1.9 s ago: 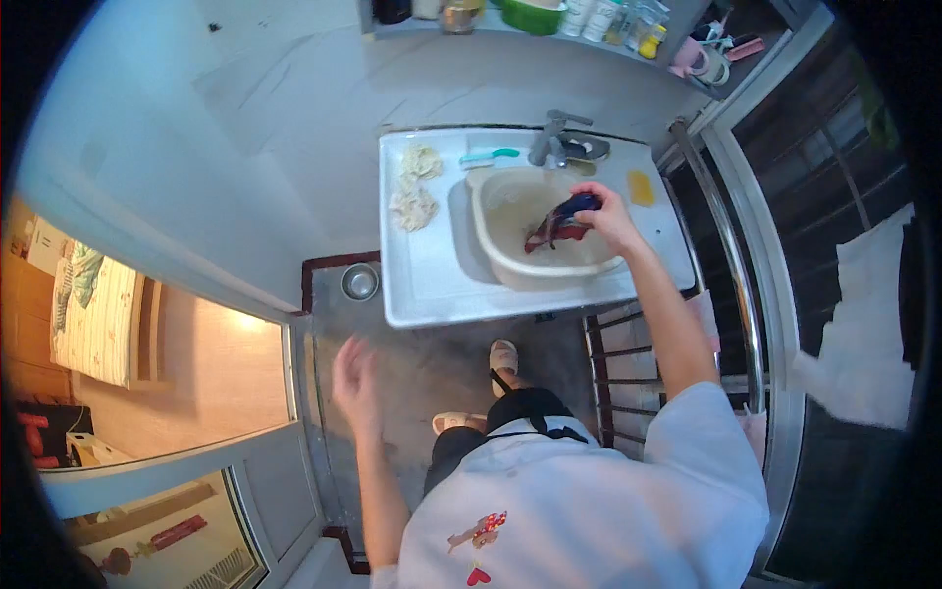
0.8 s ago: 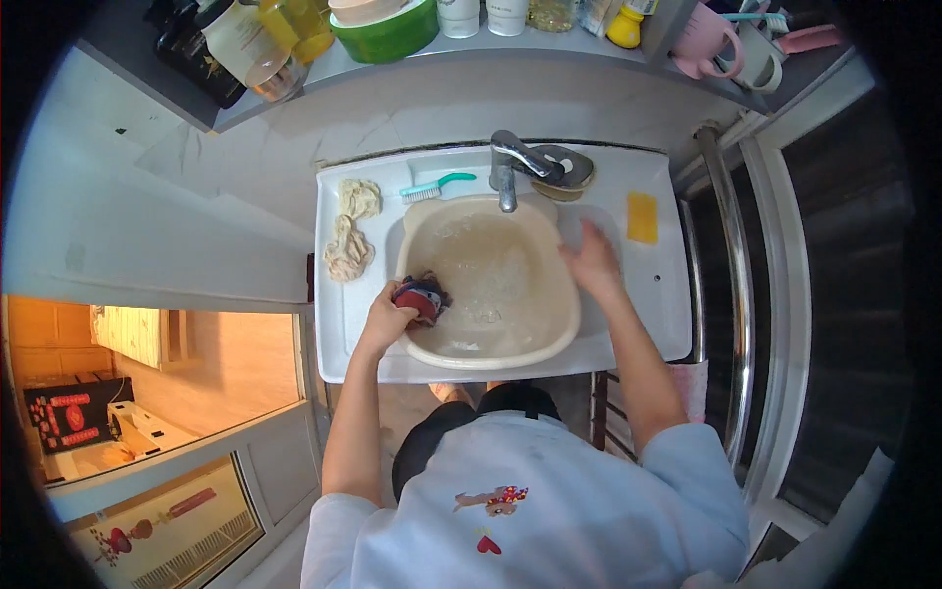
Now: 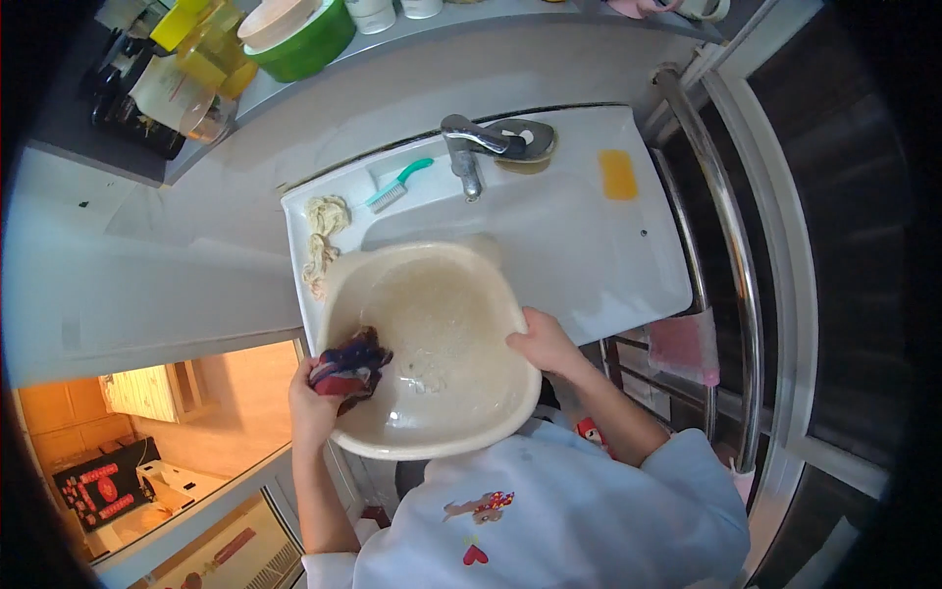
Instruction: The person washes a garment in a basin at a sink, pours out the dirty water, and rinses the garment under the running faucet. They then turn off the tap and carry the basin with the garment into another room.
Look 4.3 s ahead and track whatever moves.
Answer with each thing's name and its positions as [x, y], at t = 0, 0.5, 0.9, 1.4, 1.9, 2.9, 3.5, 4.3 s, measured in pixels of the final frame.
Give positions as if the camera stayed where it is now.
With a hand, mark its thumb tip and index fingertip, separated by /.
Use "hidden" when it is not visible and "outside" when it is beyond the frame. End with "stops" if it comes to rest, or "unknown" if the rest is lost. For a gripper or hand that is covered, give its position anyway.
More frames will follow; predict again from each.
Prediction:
cream plastic wash basin: [427, 348] [424, 362] [427, 358] [422, 344] [418, 330] [425, 343] [460, 279] [466, 269]
red and navy garment: [350, 368] [356, 389] [359, 390] [361, 369] [370, 328] [428, 242] [402, 306] [421, 296]
left hand: [349, 385]/[331, 364] [357, 407]/[337, 391] [365, 405]/[345, 387] [356, 392]/[341, 366] [357, 349]/[346, 321] [396, 251]/[385, 219] [394, 327]/[373, 298] [399, 322]/[380, 305]
right hand: [511, 336]/[509, 322] [502, 274]/[506, 271] [486, 272]/[480, 255] [482, 312]/[477, 287] [484, 335]/[472, 298] [472, 349]/[461, 328] [531, 256]/[534, 217] [428, 291]/[423, 262]

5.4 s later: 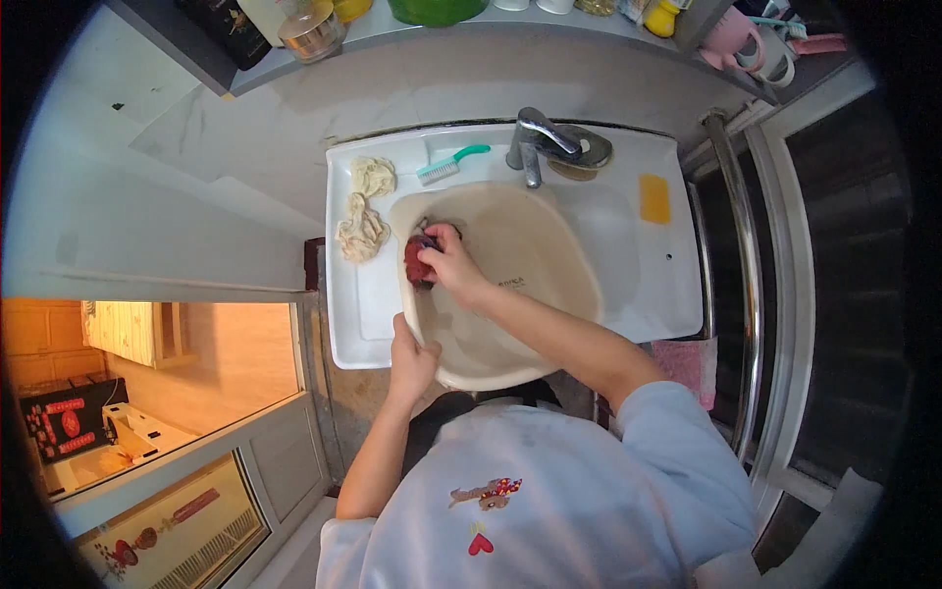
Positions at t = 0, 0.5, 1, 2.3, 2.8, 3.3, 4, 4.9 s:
cream plastic wash basin: [497, 283] [469, 277] [467, 274] [451, 253] [464, 250] [504, 271] [512, 261] [513, 264]
red and navy garment: [424, 255] [477, 321] [458, 244] [540, 233] [554, 188] [563, 171] [543, 232] [536, 234]
left hand: [432, 344]/[417, 315] [386, 320]/[377, 280] [387, 300]/[383, 253] [440, 246]/[467, 181] [393, 256]/[376, 188] [425, 299]/[398, 264] [436, 298]/[412, 267] [505, 212]/[503, 208]
right hand: [420, 254]/[425, 232] [521, 357]/[503, 356] [465, 269]/[454, 258] [556, 215]/[556, 203] [557, 156]/[554, 152] [560, 145]/[557, 142] [572, 182]/[574, 180] [567, 204]/[568, 203]

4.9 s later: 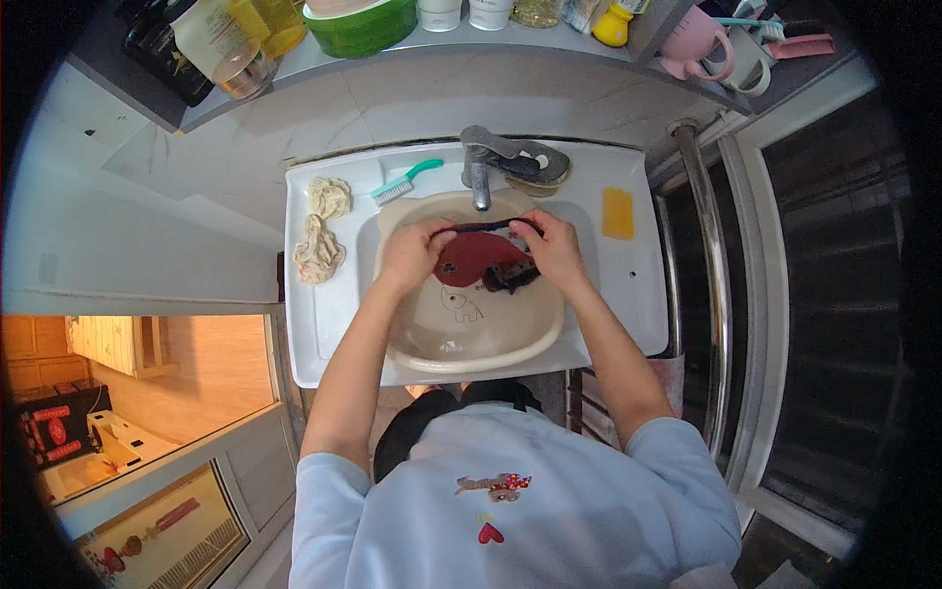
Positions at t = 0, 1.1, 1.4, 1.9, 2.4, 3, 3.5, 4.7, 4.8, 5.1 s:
red and navy garment: [484, 256] [467, 293] [443, 287] [472, 268] [465, 280] [479, 274] [459, 284] [453, 278] [455, 280] [425, 277]
left hand: [452, 235]/[451, 230] [456, 301]/[455, 274] [430, 247]/[455, 260] [436, 262]/[448, 257] [439, 274]/[428, 261] [467, 262]/[469, 255] [434, 264]/[433, 248] [428, 266]/[430, 274] [430, 264]/[436, 272] [415, 263]/[433, 253]
right hand: [517, 225]/[519, 223] [487, 258]/[494, 245] [427, 254]/[425, 248] [483, 232]/[491, 240] [528, 135]/[519, 140] [498, 147]/[488, 149] [483, 262]/[487, 248] [467, 265]/[464, 256] [459, 263]/[452, 255] [376, 305]/[379, 302]

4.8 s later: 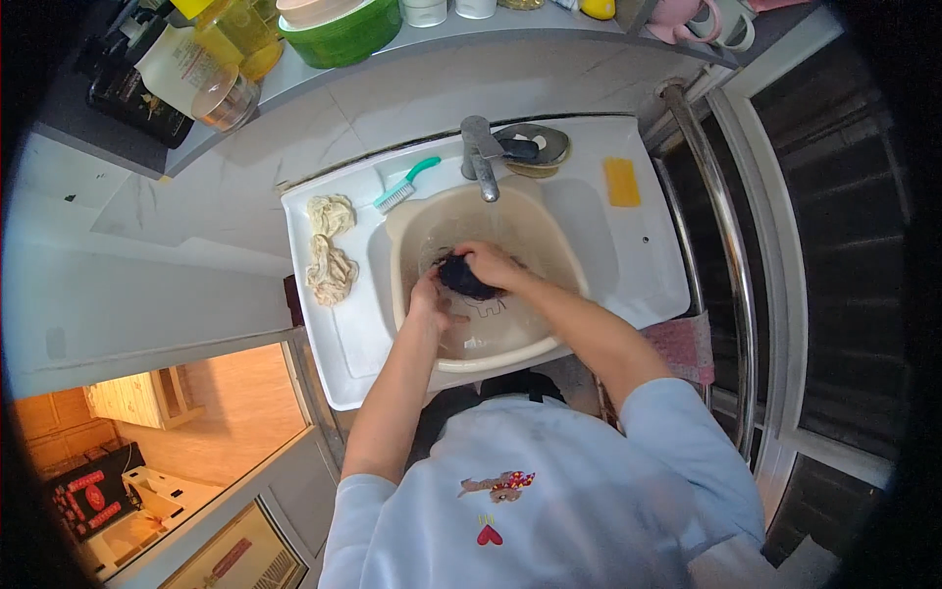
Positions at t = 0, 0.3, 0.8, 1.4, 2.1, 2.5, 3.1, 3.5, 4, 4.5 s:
red and navy garment: [468, 275] [441, 280] [472, 262] [422, 287] [463, 263] [445, 269] [471, 272] [480, 265] [450, 264] [454, 264]
left hand: [441, 265]/[447, 271] [426, 267]/[442, 253] [428, 266]/[439, 267] [448, 253]/[472, 252] [435, 274]/[439, 272] [430, 257]/[451, 257] [446, 259]/[458, 256] [447, 255]/[455, 256] [434, 248]/[454, 250] [444, 263]/[439, 255]
right hand: [469, 258]/[460, 251] [399, 320]/[401, 315] [488, 227]/[494, 228] [436, 297]/[437, 284] [484, 247]/[494, 242] [424, 288]/[421, 282] [477, 222]/[483, 231] [482, 243]/[483, 233] [420, 287]/[430, 292] [484, 245]/[481, 243]

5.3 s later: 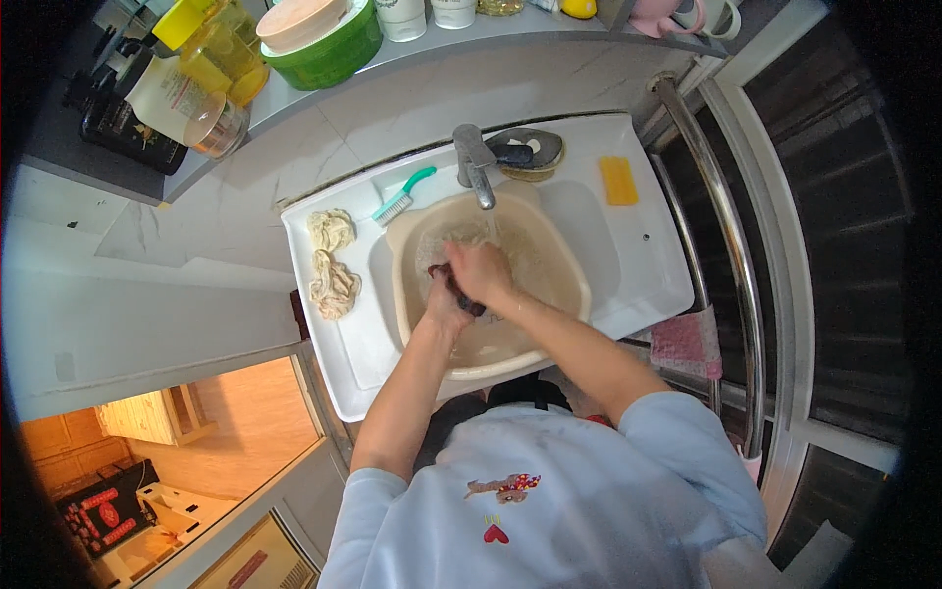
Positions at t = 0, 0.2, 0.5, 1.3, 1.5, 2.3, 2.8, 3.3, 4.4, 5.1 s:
cream plastic wash basin: [489, 283] [489, 283] [489, 283] [489, 283] [489, 283] [489, 283] [489, 283] [489, 283] [466, 314] [434, 342]
red and navy garment: [462, 293] [488, 269] [482, 264] [489, 272] [492, 261] [493, 286] [475, 289] [405, 272] [333, 318] [275, 345]
left hand: [451, 253]/[473, 253] [472, 261]/[475, 262] [482, 278]/[458, 249] [480, 263]/[483, 248] [489, 247]/[489, 237] [473, 284]/[484, 261] [474, 300]/[473, 297] [420, 296]/[407, 284] [374, 340]/[357, 325] [325, 361]/[304, 343]
right hand: [450, 244]/[462, 262] [493, 231]/[496, 242] [495, 258]/[490, 247] [513, 261]/[499, 239] [491, 258]/[479, 246] [484, 312]/[488, 304] [481, 279]/[462, 264] [502, 207]/[492, 183] [526, 299]/[528, 283] [487, 331]/[491, 316]

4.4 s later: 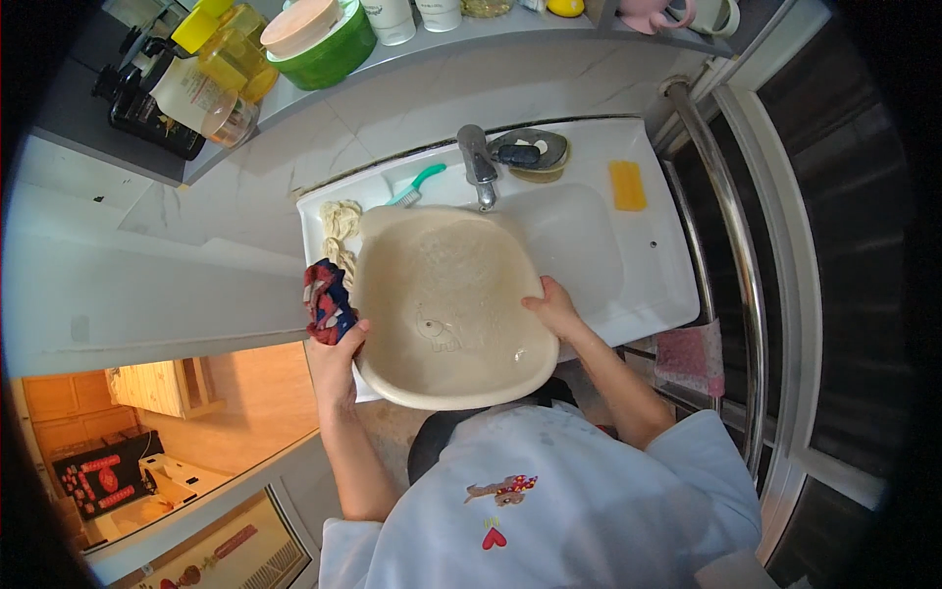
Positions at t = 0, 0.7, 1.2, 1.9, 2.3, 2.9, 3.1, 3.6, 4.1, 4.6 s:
cream plastic wash basin: [453, 306] [415, 331] [409, 325] [429, 310] [433, 313] [473, 278] [485, 273] [483, 274] [487, 291] [496, 293]
red and navy garment: [328, 302] [271, 322] [254, 294] [379, 195] [383, 189] [336, 276] [364, 292] [398, 292] [389, 290] [388, 288]
left hand: [364, 325]/[351, 311] [314, 340]/[299, 323] [298, 312]/[297, 299] [433, 241]/[410, 207] [438, 231]/[416, 198] [361, 294]/[360, 277] [386, 304]/[387, 298] [412, 322]/[406, 314] stops
right hand: [524, 298]/[529, 283] [483, 327]/[490, 314] [474, 335]/[484, 324] [461, 341]/[474, 336] [459, 344]/[464, 340] [546, 284]/[554, 266] [557, 265]/[567, 244] [533, 222]/[543, 195] [493, 166]/[484, 167] [568, 279]/[575, 265]

